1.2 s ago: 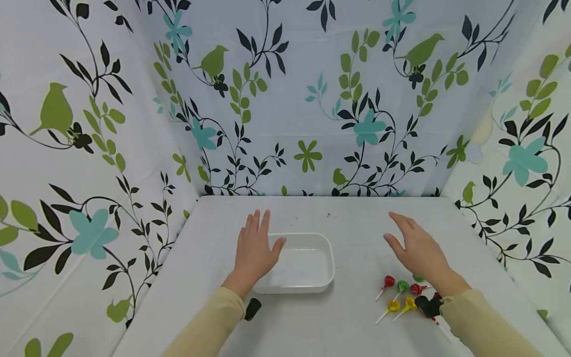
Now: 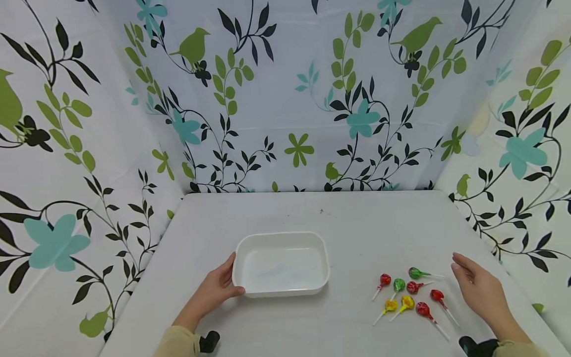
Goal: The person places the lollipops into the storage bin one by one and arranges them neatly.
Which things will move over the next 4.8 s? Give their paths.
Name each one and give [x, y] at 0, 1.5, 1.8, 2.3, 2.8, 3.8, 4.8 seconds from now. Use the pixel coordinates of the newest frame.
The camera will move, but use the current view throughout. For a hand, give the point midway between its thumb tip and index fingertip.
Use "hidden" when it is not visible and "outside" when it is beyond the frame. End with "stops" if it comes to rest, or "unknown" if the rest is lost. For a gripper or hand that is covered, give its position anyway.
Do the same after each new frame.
red lollipop: [440, 299] [440, 299] [442, 289] [395, 255] [331, 237] [302, 254] [304, 261]
right hand: [449, 259] [429, 294] [435, 284] [387, 250] [325, 231] [295, 251] [299, 255]

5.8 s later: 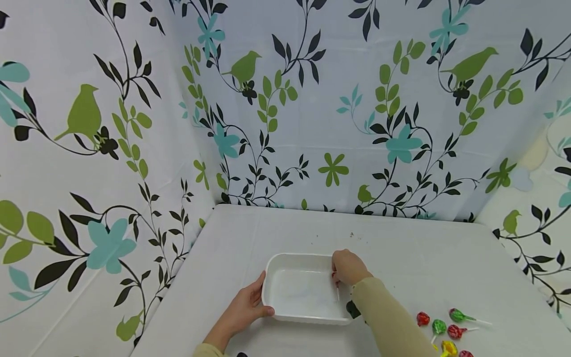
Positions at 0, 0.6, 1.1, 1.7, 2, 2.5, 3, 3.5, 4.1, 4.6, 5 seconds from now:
green lollipop: [460, 316] [460, 316] [460, 316] [460, 316] [460, 316] [460, 316] [460, 316] [461, 314] [462, 314] [450, 286] [411, 275]
right hand: [330, 276] [330, 275] [340, 258] [430, 254] [467, 269] [457, 297] [449, 310] [449, 317] [449, 314] [437, 280] [402, 265]

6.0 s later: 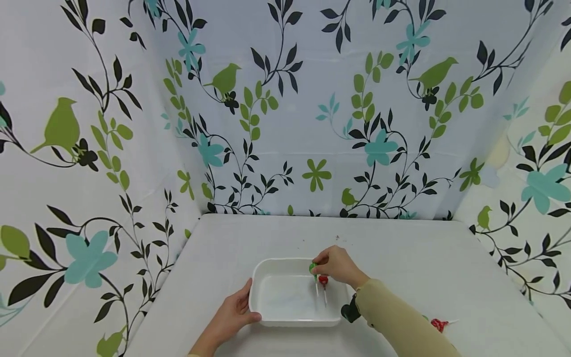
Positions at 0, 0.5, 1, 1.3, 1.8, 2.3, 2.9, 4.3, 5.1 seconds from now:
green lollipop: [314, 273] [306, 280] stops
right hand: [308, 269] [299, 276] [299, 279] [299, 279] [300, 280] [299, 277] [333, 246] [434, 320] [435, 342]

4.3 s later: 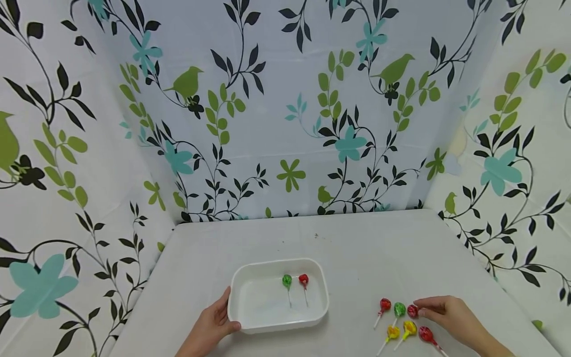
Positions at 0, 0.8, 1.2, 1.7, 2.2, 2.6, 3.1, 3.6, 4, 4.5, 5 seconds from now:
red lollipop: [429, 337] [425, 334] [427, 325] [387, 292] [329, 273] [302, 267] [276, 274] [266, 283] [266, 289] [269, 291] [270, 292]
right hand: [409, 308] [411, 329] [415, 320] [378, 287] [322, 268] [294, 263] [267, 270] [258, 280] [259, 283] stops

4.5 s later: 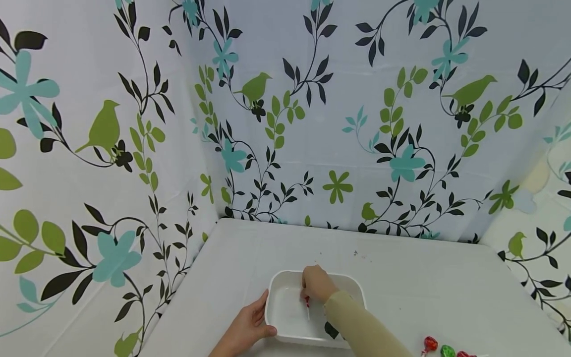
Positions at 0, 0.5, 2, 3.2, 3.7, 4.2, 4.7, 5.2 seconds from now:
yellow lollipop: outside outside outside outside outside outside [463, 335] [399, 295]
right hand: [298, 293] [300, 294] [461, 299] outside outside outside [454, 325] [391, 286]

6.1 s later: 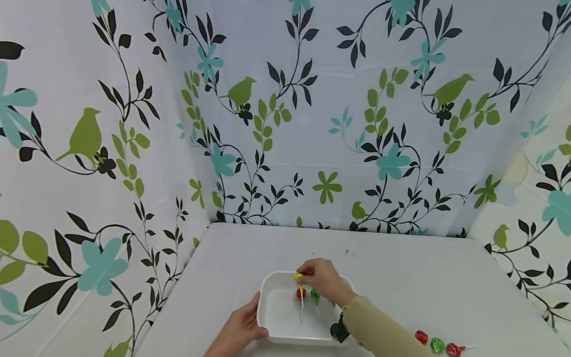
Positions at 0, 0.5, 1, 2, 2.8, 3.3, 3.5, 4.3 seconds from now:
yellow lollipop: [300, 283] [283, 286] [283, 292] [281, 302] [282, 303] [283, 301] stops
right hand: [292, 277] [275, 283] [276, 289] [275, 296] [276, 295] [277, 293] [278, 290] [352, 254]

